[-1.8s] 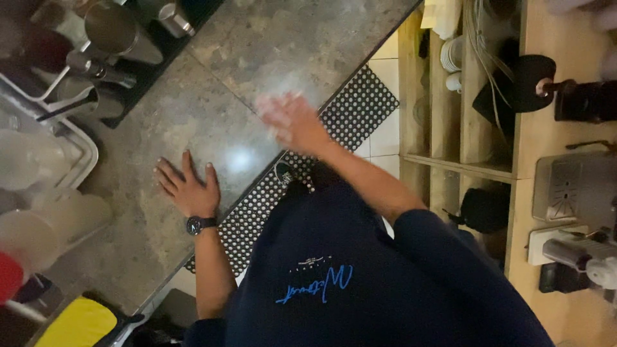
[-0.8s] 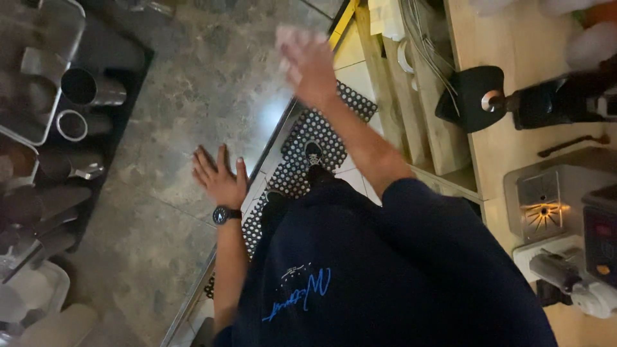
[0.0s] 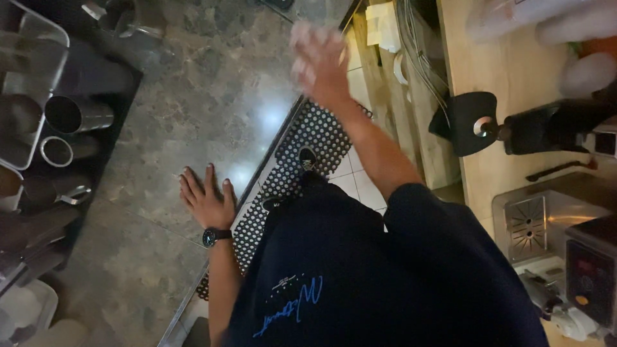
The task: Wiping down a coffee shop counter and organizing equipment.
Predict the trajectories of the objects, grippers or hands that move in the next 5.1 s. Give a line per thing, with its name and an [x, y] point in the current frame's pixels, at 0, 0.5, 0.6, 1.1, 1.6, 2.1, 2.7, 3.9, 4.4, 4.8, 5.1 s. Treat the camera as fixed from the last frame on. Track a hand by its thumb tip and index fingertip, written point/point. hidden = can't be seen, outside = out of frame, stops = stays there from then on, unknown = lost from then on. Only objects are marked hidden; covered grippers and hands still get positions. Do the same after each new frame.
red and white checkered cloth: [318, 58] [309, 65] [281, 111] [247, 58] [220, 93] [212, 128] [215, 83] [228, 133] [217, 55] [212, 137] [206, 83]
left hand: [230, 180]/[211, 164] [230, 181]/[211, 165] [230, 181]/[211, 166] [228, 178]/[209, 164] [238, 137]/[215, 125] [250, 134]/[222, 113] [256, 90]/[232, 65] [263, 143]/[240, 119] [256, 65]/[231, 37] [248, 142]/[222, 121] [242, 88]/[215, 65]
right hand: [296, 69]/[294, 43] [288, 73]/[289, 53] [270, 123]/[264, 108] [228, 87]/[228, 48] [264, 63]/[262, 29] [268, 62]/[262, 28] [263, 79]/[253, 53] [277, 82]/[270, 49] [277, 85]/[269, 53] stops

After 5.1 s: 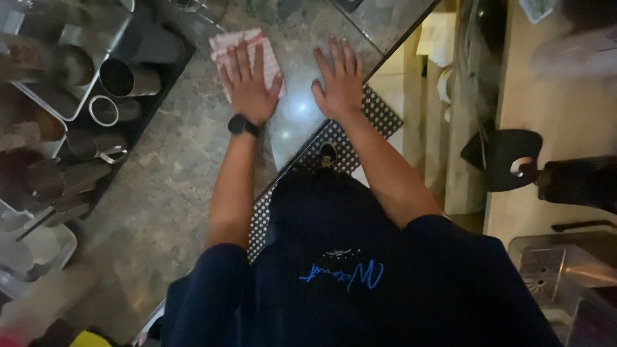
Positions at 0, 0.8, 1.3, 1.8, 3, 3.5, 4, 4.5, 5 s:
red and white checkered cloth: [247, 65] [229, 127] [263, 97] [303, 45] [289, 86] [264, 133] [273, 94] [335, 34] [322, 120]
left hand: [280, 75]/[258, 48] [263, 128]/[238, 109] [245, 124]/[224, 104] [229, 139]/[202, 120] [216, 136]/[202, 114] [215, 136]/[203, 115] [209, 132]/[199, 113] [216, 130]/[201, 111] [232, 122]/[215, 98]
right hand: [315, 78]/[317, 47] [306, 67]/[305, 40] [263, 118]/[260, 81] [300, 63]/[301, 36] [287, 99]/[270, 77] [266, 151]/[245, 130] [269, 114]/[250, 95] [323, 52]/[316, 27] [309, 136]/[296, 115]

